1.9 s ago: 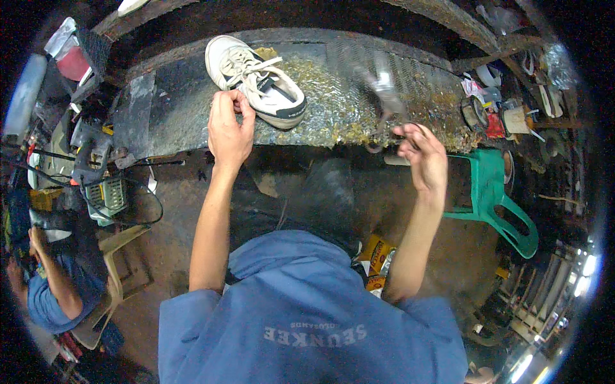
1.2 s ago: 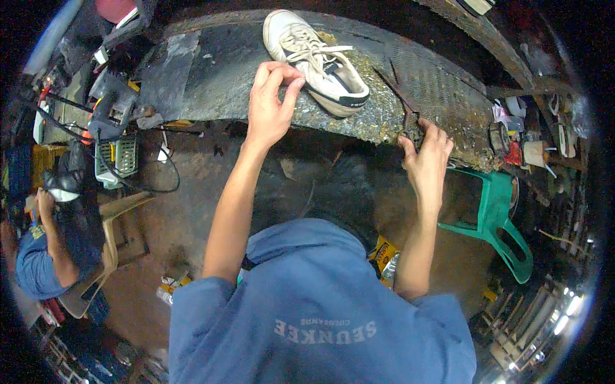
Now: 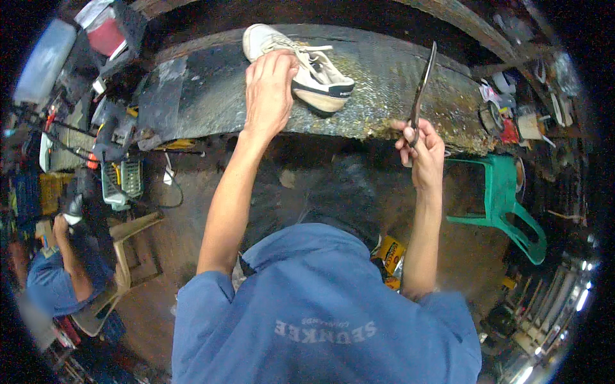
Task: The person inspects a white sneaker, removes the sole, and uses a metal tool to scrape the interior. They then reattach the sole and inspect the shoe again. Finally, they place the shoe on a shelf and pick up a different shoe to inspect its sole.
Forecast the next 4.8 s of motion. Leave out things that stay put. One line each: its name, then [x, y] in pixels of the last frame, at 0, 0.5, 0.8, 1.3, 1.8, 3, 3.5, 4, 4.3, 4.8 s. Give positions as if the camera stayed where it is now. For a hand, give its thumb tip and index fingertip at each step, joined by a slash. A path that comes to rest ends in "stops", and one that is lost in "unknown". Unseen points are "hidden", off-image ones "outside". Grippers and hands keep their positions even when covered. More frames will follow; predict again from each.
large metal scissors: [419, 101] [433, 107] [433, 117] [457, 141] [486, 172] [493, 231] [487, 224] [484, 216] [488, 209] [427, 149]
left hand: [294, 70]/[293, 64] [373, 121]/[372, 90] [389, 131]/[389, 119] [415, 127]/[399, 132] [443, 143]/[418, 154] [420, 44]/[415, 42] [391, 29]/[389, 18] [470, 136]/[471, 132] [467, 165]/[470, 132] [257, 197]/[250, 188]
right hand: [409, 127]/[408, 123] [420, 140]/[414, 133] [418, 161]/[415, 149] [436, 174]/[434, 160] [443, 180]/[459, 171] [467, 223]/[477, 226] [460, 219]/[470, 222] [455, 212]/[466, 214] [458, 206]/[468, 199] [415, 190]/[392, 174]

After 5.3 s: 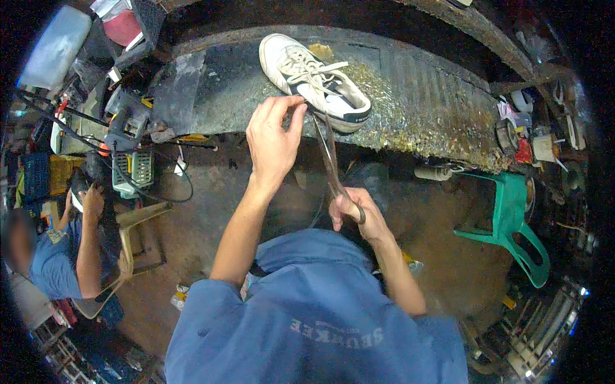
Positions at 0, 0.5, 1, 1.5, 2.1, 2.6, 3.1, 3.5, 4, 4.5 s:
large metal scissors: [332, 168] [329, 157] [328, 153] [325, 153] [322, 151] [321, 148] [394, 176] [465, 168] [507, 108] hidden
left hand: [304, 110]/[299, 102] [305, 105]/[300, 102] [306, 107]/[301, 104] [304, 104]/[300, 101] [305, 107]/[302, 102] [306, 106]/[302, 103] [233, 159]/[233, 172] [241, 187]/[236, 188] [249, 195]/[235, 180] [250, 208]/[244, 208]
right hand: [340, 198]/[337, 216] [336, 181]/[338, 204] [328, 181]/[340, 200] [320, 181]/[333, 199] [320, 178]/[330, 198] [317, 178]/[328, 197] [369, 221]/[376, 215] [458, 184]/[449, 191] [511, 99]/[509, 103] [534, 94]/[528, 90]

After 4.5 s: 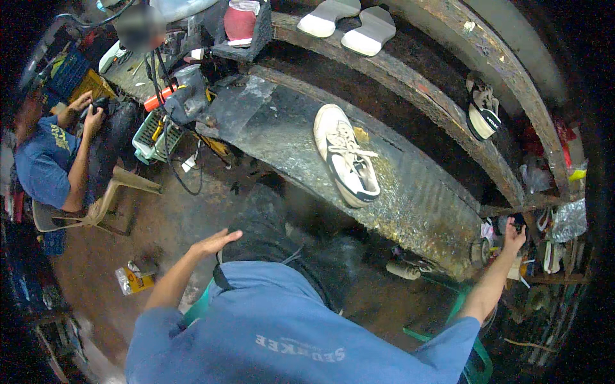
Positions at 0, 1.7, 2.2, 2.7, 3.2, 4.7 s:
white sneaker with black heel trim: [346, 156] [346, 156] [346, 156] [348, 156] [371, 165] [285, 178]
left hand: [240, 231]/[231, 229] [271, 207]/[262, 199] [274, 213]/[271, 193] [293, 244]/[308, 232] [290, 176]/[304, 169] [238, 140]/[302, 139]
right hand: [521, 221]/[517, 218] [341, 254]/[376, 248] [341, 259]/[362, 250] [345, 206]/[374, 186] [384, 229]/[363, 205] [317, 250]/[326, 233]

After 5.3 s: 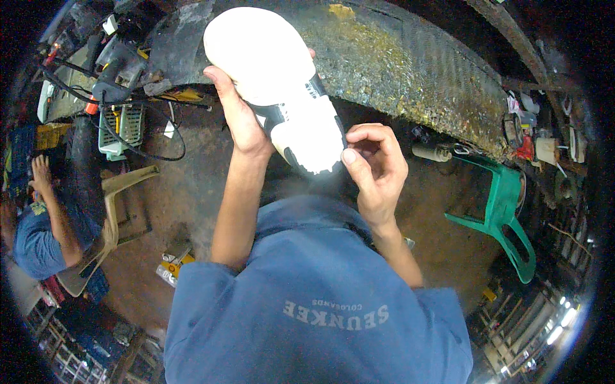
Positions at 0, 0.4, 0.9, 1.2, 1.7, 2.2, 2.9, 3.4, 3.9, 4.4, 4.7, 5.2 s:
white sneaker with black heel trim: [277, 88] [273, 95] [279, 108] [279, 108] [284, 94] [346, 148] [338, 168] [334, 171] [340, 172] stops
left hand: [200, 70]/[277, 38] [195, 78]/[265, 38] [213, 98]/[260, 54] [215, 98]/[260, 54] [193, 122]/[246, 55] [266, 137]/[286, 109] [322, 156]/[319, 106] [322, 133]/[334, 97] [345, 143]/[352, 108] [347, 143]/[352, 108] [352, 152]/[355, 109] [358, 154]/[358, 113]
right hand: [344, 153]/[352, 137] [336, 174]/[357, 118] [284, 179]/[338, 112] [283, 182]/[329, 117] [301, 183]/[390, 78] [455, 119]/[412, 73] [396, 136]/[356, 106] [346, 167]/[350, 111] [357, 171]/[362, 112] [361, 171]/[363, 112] [363, 171]/[366, 113] [372, 169]/[371, 115]

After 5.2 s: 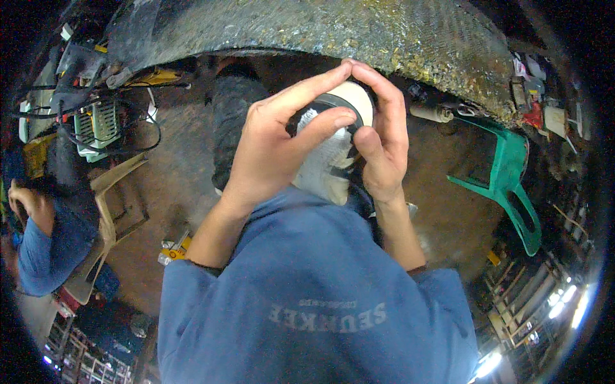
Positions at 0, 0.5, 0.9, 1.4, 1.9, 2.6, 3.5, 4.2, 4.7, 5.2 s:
white sneaker with black heel trim: [332, 144] [390, 141] [392, 136] [397, 141] [410, 146] [407, 139] outside outside stops
white sneaker with black heel trim: hidden hidden hidden hidden hidden hidden hidden [557, 116] [490, 106] [472, 105]
left hand: [347, 119]/[343, 69] [393, 139]/[411, 93] [394, 145]/[410, 98] [394, 156]/[411, 114] [400, 192]/[413, 160] [388, 182]/[400, 134] [293, 21]/[337, 7] [414, 136]/[511, 33] [394, 141]/[457, 35] [406, 151]/[434, 37]
right hand: [364, 139]/[360, 71] [429, 162]/[417, 81] [447, 149]/[411, 78] [448, 158]/[406, 93] [456, 201]/[423, 143] [434, 161]/[401, 101] unknown

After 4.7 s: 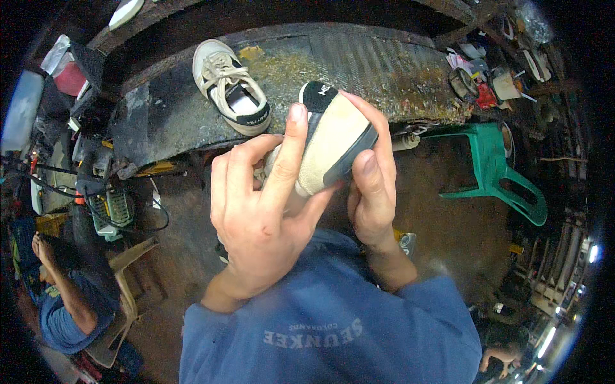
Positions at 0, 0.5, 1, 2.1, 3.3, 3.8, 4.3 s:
white sneaker with black heel trim: [327, 142] [323, 146] [323, 145] [297, 190] [253, 198] [255, 198] [274, 190]
left hand: [317, 186]/[302, 106] [326, 190]/[302, 109] [323, 188]/[297, 106] [236, 153]/[256, 161] [222, 186]/[263, 157] [227, 181]/[266, 158] [220, 159]/[256, 140]
right hand: [366, 157]/[346, 97] [359, 151]/[339, 104] [355, 146]/[334, 102] [329, 147]/[310, 123] [324, 157]/[313, 150] [356, 155]/[336, 175] [305, 168]/[308, 140]

